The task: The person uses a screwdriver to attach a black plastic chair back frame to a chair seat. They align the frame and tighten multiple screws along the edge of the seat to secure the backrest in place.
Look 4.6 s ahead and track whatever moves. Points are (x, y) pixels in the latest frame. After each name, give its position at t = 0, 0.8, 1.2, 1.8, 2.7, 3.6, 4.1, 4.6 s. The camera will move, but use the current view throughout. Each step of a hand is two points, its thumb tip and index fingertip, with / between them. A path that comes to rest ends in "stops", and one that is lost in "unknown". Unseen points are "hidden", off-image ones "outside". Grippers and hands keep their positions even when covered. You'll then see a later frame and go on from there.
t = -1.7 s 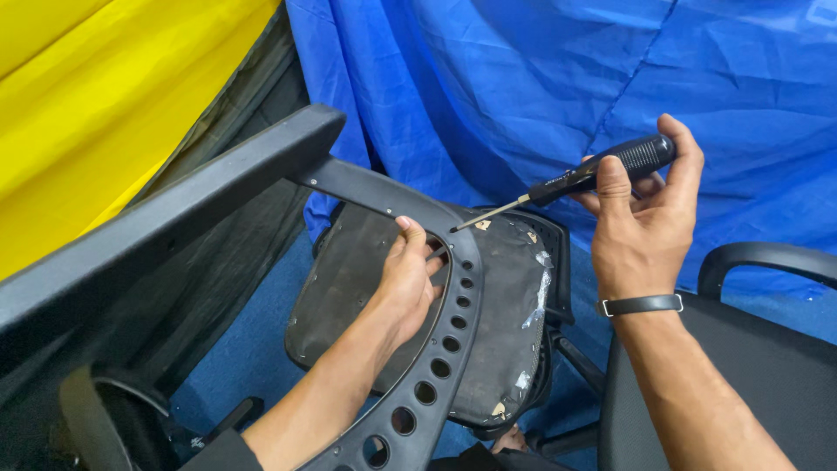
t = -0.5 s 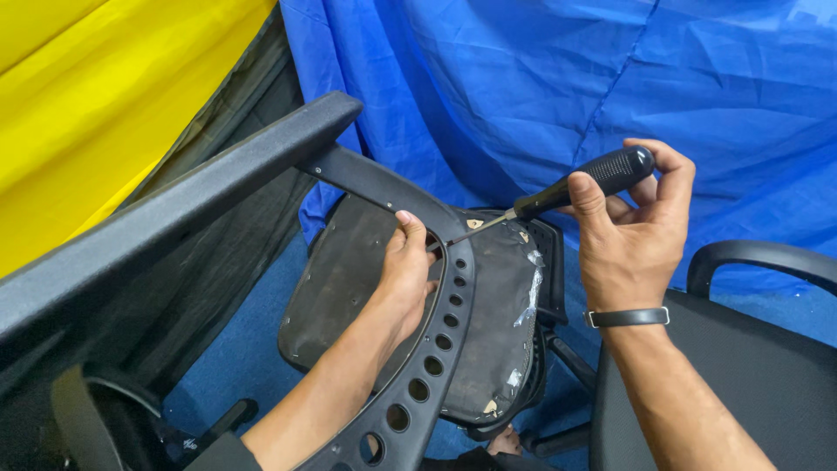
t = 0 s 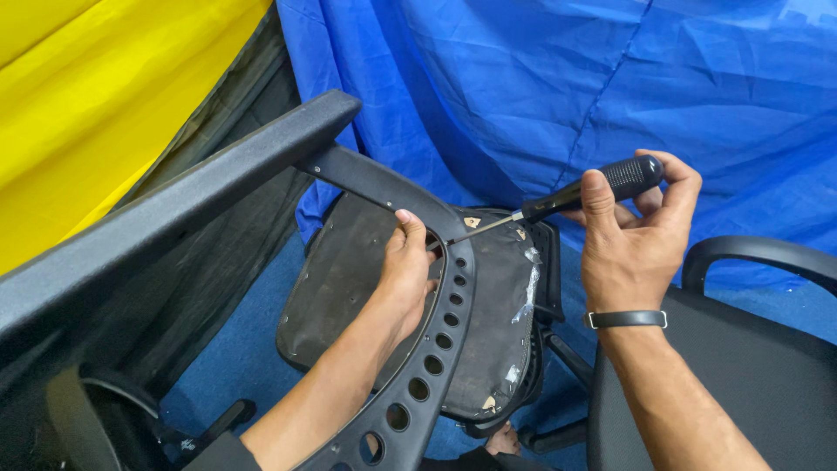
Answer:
black-handled screwdriver: (558, 201) (546, 200) (543, 198) (537, 199) (535, 194) (537, 193) (535, 185) (537, 183)
black plastic chair back frame: (375, 184) (374, 189) (373, 188) (372, 191) (363, 181) (369, 181) (363, 170) (368, 167)
left hand: (406, 206)/(436, 213) (404, 212)/(436, 221) (402, 211)/(435, 221) (400, 213)/(433, 222) (393, 205)/(426, 215) (398, 206)/(427, 214) (392, 194)/(425, 209) (397, 191)/(428, 205)
right hand: (590, 175)/(645, 157) (565, 182)/(618, 141) (566, 183)/(609, 139) (560, 169)/(593, 137) (566, 171)/(601, 115) (565, 162)/(602, 109) (573, 164)/(605, 109) (581, 164)/(610, 117)

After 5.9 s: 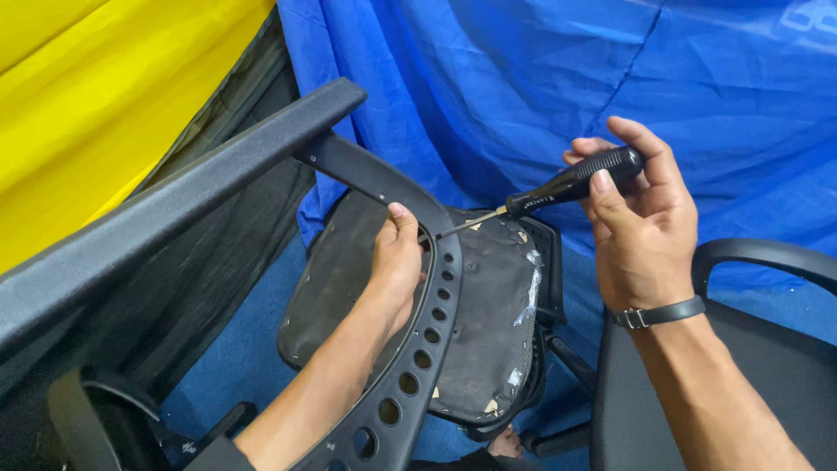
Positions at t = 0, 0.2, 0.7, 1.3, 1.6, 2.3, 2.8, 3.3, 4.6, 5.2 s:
right hand: (589, 177)/(616, 128) (579, 168)/(612, 127) (584, 180)/(609, 139) (589, 181)/(618, 137) (592, 191)/(626, 143) (603, 192)/(637, 141) (609, 190)/(641, 140) (609, 193)/(638, 145) (596, 179)/(626, 139) (596, 177)/(617, 135)

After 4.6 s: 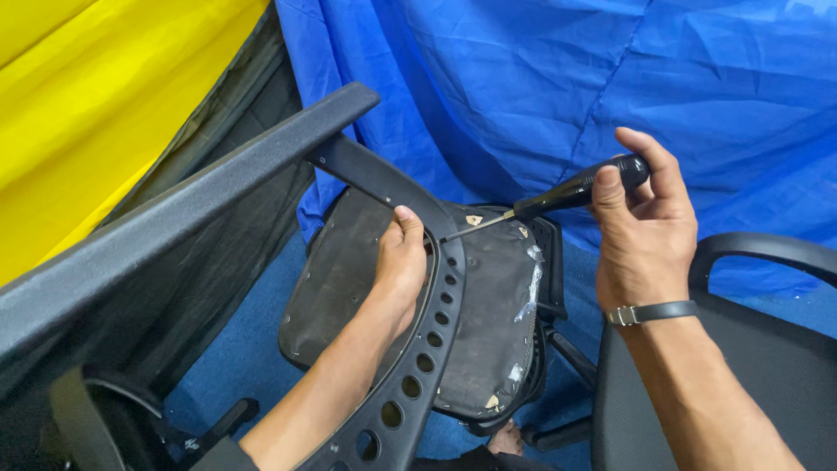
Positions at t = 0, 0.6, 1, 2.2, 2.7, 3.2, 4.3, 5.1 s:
right hand: (596, 170)/(626, 129) (596, 169)/(617, 125) (601, 165)/(615, 134) (607, 177)/(639, 128) (611, 179)/(639, 132) (607, 176)/(632, 129) (599, 172)/(619, 127) (593, 169)/(622, 128)

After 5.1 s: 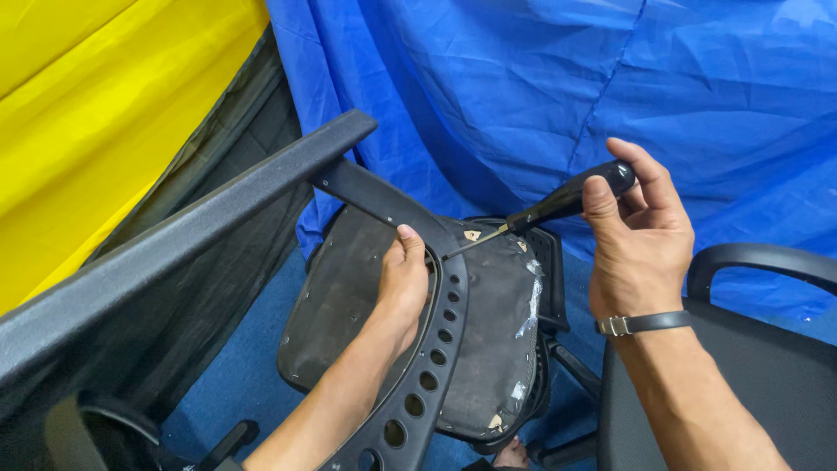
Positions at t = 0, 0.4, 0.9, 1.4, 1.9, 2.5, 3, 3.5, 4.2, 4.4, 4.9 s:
right hand: (588, 183)/(616, 142) (586, 179)/(609, 142) (591, 176)/(614, 137) (595, 182)/(611, 141) (589, 184)/(607, 144) (587, 180)/(612, 144) (591, 184)/(612, 146) (594, 184)/(610, 145) (592, 187)/(611, 148) (606, 188)/(613, 147) (605, 191)/(612, 150)

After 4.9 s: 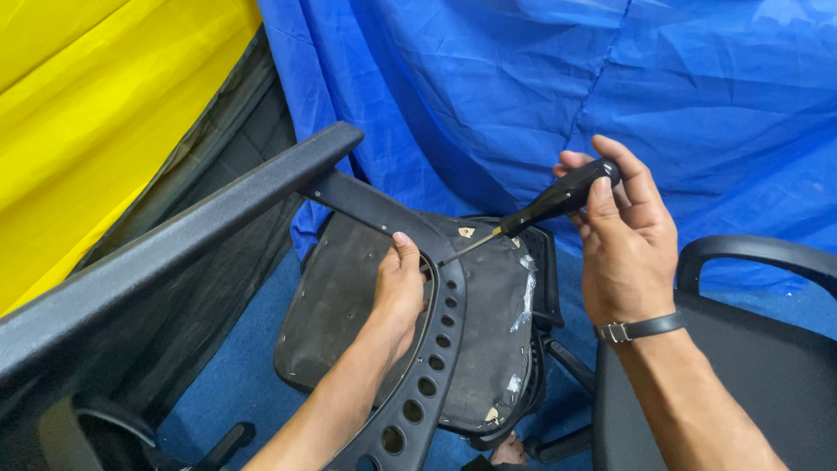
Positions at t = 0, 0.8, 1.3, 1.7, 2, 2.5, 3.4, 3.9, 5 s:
black plastic chair back frame: (371, 208) (366, 206) (363, 202) (363, 201) (368, 198) (374, 197) (362, 192) (359, 192) (366, 190)
left hand: (402, 230)/(430, 235) (398, 224)/(406, 225) (371, 224)/(412, 237) (375, 216)/(431, 235) (380, 218)/(437, 239) (385, 219)/(435, 236) (372, 212)/(422, 229) (370, 211)/(418, 228) (379, 210)/(432, 232)
right hand: (593, 184)/(599, 145) (588, 186)/(610, 146) (577, 185)/(595, 140) (581, 187)/(598, 143) (575, 189)/(604, 134) (576, 188)/(610, 136) (572, 187)/(601, 141) (574, 185)/(599, 140) (581, 183)/(607, 137)

